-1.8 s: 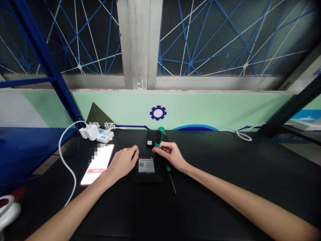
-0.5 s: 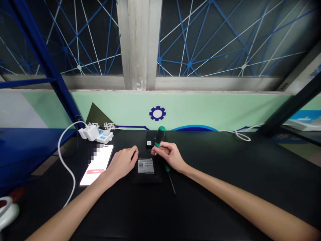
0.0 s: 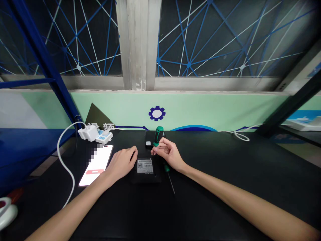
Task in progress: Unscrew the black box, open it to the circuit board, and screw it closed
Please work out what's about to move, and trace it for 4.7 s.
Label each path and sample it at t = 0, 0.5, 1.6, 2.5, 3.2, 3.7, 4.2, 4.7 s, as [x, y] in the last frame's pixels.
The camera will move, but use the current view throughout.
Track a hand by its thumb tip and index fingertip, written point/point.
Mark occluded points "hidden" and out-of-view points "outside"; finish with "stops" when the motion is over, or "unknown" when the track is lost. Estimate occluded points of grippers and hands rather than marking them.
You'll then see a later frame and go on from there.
green and black screwdriver: [157, 137] [157, 137] [156, 137] [157, 136] [165, 134] [171, 143] [170, 149] [168, 149]
tiny screw: hidden hidden hidden hidden [153, 154] [146, 147] [144, 148] [141, 152]
left hand: [136, 152]/[135, 157] [136, 152]/[136, 157] [136, 152]/[135, 156] [136, 152]/[135, 157] [136, 152]/[135, 157] [136, 152]/[135, 157] [135, 151]/[136, 154] [137, 153]/[143, 151]
right hand: [153, 149]/[159, 148] [153, 149]/[156, 151] [152, 149]/[155, 150] [152, 150]/[154, 150] [157, 144]/[156, 146] [156, 144]/[156, 145] [160, 142]/[156, 148] [158, 144]/[156, 152]

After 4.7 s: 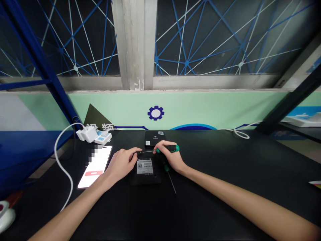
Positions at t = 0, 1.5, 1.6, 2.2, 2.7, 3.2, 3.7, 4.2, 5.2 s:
green and black screwdriver: [167, 149] [173, 145] [173, 145] [176, 145] [173, 145] [160, 141] [157, 143] stops
left hand: [135, 153]/[142, 152] [135, 161]/[124, 169] [134, 161]/[125, 169] [139, 157]/[136, 159] [140, 157]/[134, 160] [140, 156]/[134, 160] [136, 153]/[133, 158] [135, 153]/[132, 159] [135, 153]/[131, 160]
right hand: [157, 144]/[155, 152] [165, 139]/[163, 146] [165, 139]/[163, 146] [167, 139]/[167, 149] [162, 139]/[165, 151] [149, 149]/[156, 147] [148, 155]/[150, 151] [150, 153]/[152, 147] [152, 149]/[152, 148]

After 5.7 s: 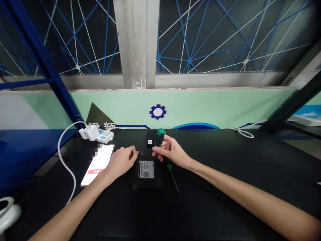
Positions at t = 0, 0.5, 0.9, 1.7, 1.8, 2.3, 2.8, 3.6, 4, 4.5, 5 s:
right hand: [151, 150]/[155, 145] [153, 148]/[153, 148] [153, 148]/[154, 146] [154, 148]/[152, 148] [154, 148]/[152, 147] [154, 148]/[152, 148] [155, 148]/[153, 146] [152, 155]/[157, 153] [152, 153]/[155, 154] [153, 152]/[153, 154] [153, 154]/[157, 153]

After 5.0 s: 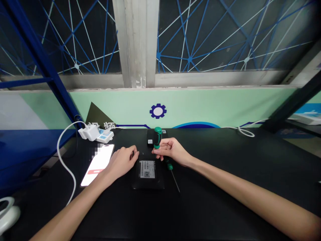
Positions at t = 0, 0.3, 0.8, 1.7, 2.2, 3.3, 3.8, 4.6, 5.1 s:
green and black screwdriver: [157, 139] [157, 138] [173, 134] [173, 142] [171, 145] [178, 139] [176, 142] [169, 143] [163, 145]
tiny screw: hidden hidden [151, 152] [146, 150] [144, 152] stops
left hand: [137, 152]/[135, 158] [138, 152]/[134, 158] [138, 152]/[136, 158] [141, 154]/[141, 153] [143, 153]/[142, 155] [140, 162]/[127, 165] [142, 158]/[131, 172] [137, 156]/[127, 163] [140, 154]/[138, 157]
right hand: [154, 154]/[157, 152] [155, 151]/[156, 152] [160, 142]/[160, 141] [165, 137]/[165, 144] [162, 141]/[162, 146] [169, 135]/[169, 141] [164, 139]/[169, 150] [153, 153]/[164, 150] [156, 162]/[157, 156]

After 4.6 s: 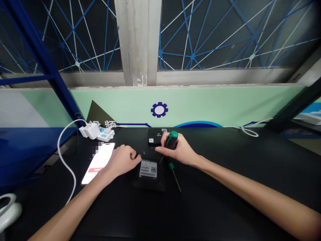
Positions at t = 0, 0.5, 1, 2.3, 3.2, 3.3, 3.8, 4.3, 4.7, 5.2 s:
green and black screwdriver: [171, 142] [164, 144] [163, 143] [164, 141] [165, 140] [165, 140] [166, 141] [164, 140] stops
left hand: [138, 155]/[128, 162] [140, 153]/[139, 156] [141, 153]/[139, 156] [140, 151]/[135, 158] stops
right hand: [154, 152]/[165, 149] [157, 162]/[158, 155] [158, 159]/[159, 151] [160, 156]/[158, 150] [160, 154]/[159, 150] [159, 155]/[159, 150] [160, 154]/[159, 150] [161, 153]/[159, 149] [160, 153]/[158, 146] [160, 153]/[157, 150]

